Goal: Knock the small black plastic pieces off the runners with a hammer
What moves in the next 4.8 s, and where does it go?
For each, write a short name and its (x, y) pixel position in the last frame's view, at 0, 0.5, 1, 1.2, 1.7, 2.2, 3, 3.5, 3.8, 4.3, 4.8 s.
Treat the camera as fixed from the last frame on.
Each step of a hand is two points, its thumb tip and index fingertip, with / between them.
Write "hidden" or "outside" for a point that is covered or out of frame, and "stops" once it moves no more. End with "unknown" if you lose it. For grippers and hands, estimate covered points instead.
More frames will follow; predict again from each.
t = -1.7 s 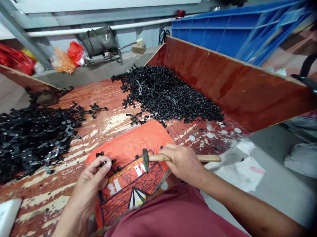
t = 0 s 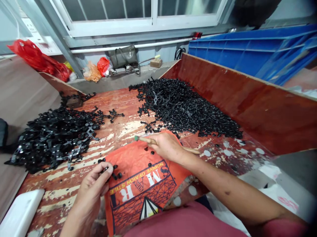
wooden-handled hammer: (161, 144) (150, 162) (184, 167) (184, 168) (184, 168) (183, 168) (164, 162) (162, 158) (165, 160) (192, 175) (182, 160)
black cross-shaped plastic runner: (110, 169) (98, 168) (130, 159) (133, 159) (134, 160) (134, 161) (133, 161) (134, 161) (135, 161) (133, 170) (146, 157)
left hand: (115, 167)/(113, 169) (102, 165)/(100, 166) (135, 154)/(131, 160) (137, 154)/(134, 161) (137, 154)/(135, 159) (136, 156)/(135, 162) (135, 156)/(134, 161) (134, 156)/(134, 162) (131, 153)/(128, 144) (134, 155)/(139, 152) (145, 155)/(142, 145)
right hand: (149, 146)/(149, 147) (144, 163)/(143, 165) (173, 164)/(163, 157) (173, 165)/(163, 158) (173, 164)/(163, 157) (173, 164)/(163, 158) (151, 162)/(142, 152) (150, 158)/(141, 147) (150, 160)/(142, 149) (179, 170)/(169, 159) (175, 162)/(172, 164)

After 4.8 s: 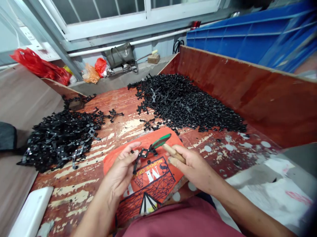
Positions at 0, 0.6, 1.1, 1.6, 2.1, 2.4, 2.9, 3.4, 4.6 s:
wooden-handled hammer: (179, 156) (163, 161) (159, 166) (191, 172) (191, 173) (191, 173) (182, 170) (182, 161) (177, 169)
black cross-shaped plastic runner: (143, 154) (145, 151) (141, 156) (137, 160) (142, 162) (142, 163) (140, 163) stops
left hand: (142, 152)/(139, 143) (140, 158)/(136, 146) (147, 168)/(156, 160) (142, 159)/(140, 165) (144, 160)/(141, 163) (144, 161)/(141, 164) stops
right hand: (171, 158)/(169, 160) (158, 160)/(155, 165) (155, 166)/(146, 172) (177, 166)/(173, 167) (175, 168)/(172, 170) (176, 169)/(168, 165) (166, 167)/(154, 157) (172, 160)/(160, 146) (164, 168)/(153, 155)

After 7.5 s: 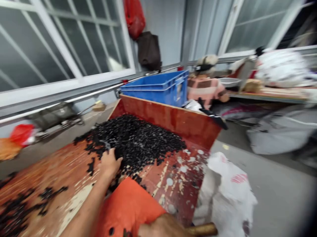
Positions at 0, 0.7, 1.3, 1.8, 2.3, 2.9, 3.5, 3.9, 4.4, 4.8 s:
wooden-handled hammer: (176, 232) (165, 236) (167, 213) (176, 183) (178, 182) stops
black cross-shaped plastic runner: hidden (113, 163) outside outside outside outside outside outside outside outside
left hand: (116, 157)/(113, 153) (113, 170)/(113, 163) outside outside outside outside outside outside outside outside
right hand: outside outside (151, 219)/(151, 222) (151, 185)/(148, 180) (117, 181)/(120, 168) (97, 230)/outside outside outside outside outside

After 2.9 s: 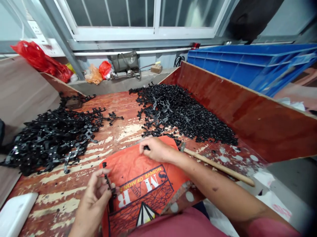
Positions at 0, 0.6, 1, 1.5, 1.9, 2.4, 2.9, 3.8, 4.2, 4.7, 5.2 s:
black cross-shaped plastic runner: (108, 184) (117, 156) (105, 176) (95, 189) (93, 188) (94, 193) (97, 188) (104, 193) stops
handful of small black plastic pegs: (147, 148) (141, 154) (136, 158) (129, 162) (125, 163) (123, 167) (136, 153) (139, 158) stops
left hand: (115, 184)/(108, 170) (123, 157)/(118, 150) (107, 180)/(105, 161) (98, 190)/(101, 187) (102, 186)/(100, 183) (112, 188)/(111, 183) (114, 185)/(111, 190) (114, 194)/(114, 195) stops
right hand: (146, 149)/(143, 151) (155, 159)/(148, 160) (139, 155)/(140, 156) (136, 145)/(131, 147) (137, 157)/(139, 160) (128, 158)/(130, 159) (134, 172)/(133, 173) (155, 154)/(155, 156) (152, 146)/(154, 150) (146, 166)/(148, 169) (144, 171)/(148, 175)

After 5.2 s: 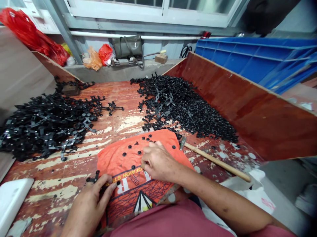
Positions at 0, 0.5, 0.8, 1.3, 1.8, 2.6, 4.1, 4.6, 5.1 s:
black cross-shaped plastic runner: (101, 184) (101, 183) (101, 184) (101, 184) (103, 182) (103, 183) (102, 184) (103, 184) (103, 193)
left hand: (112, 184)/(112, 186) (113, 185)/(112, 186) (112, 185)/(112, 185) (113, 184)/(113, 187) (112, 184)/(112, 184) (115, 184)/(113, 187) (116, 184)/(114, 186) (116, 182)/(113, 187) (107, 184)/(113, 175)
right hand: (144, 163)/(147, 166) (147, 148)/(148, 150) (146, 145)/(145, 147) (136, 143)/(137, 146) (151, 131)/(148, 133) (146, 146)/(147, 148) (149, 156)/(151, 157) (145, 142)/(146, 143) (137, 148)/(138, 148)

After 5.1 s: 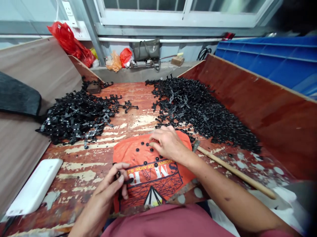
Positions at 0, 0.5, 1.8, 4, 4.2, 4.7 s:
wooden-handled hammer: (230, 168) (230, 168) (230, 168) (223, 160) (194, 167) (179, 174)
black cross-shaped plastic runner: (120, 179) (138, 173) (150, 170) (128, 147) stops
left hand: (124, 171)/(128, 166) (144, 179)/(131, 152) (142, 176)/(145, 158) (136, 147)/(131, 155) stops
right hand: (150, 144)/(152, 145) (149, 159)/(141, 154) (155, 161)/(151, 155) (210, 156)/(200, 144) (182, 162)/(169, 152) (167, 168)/(159, 163)

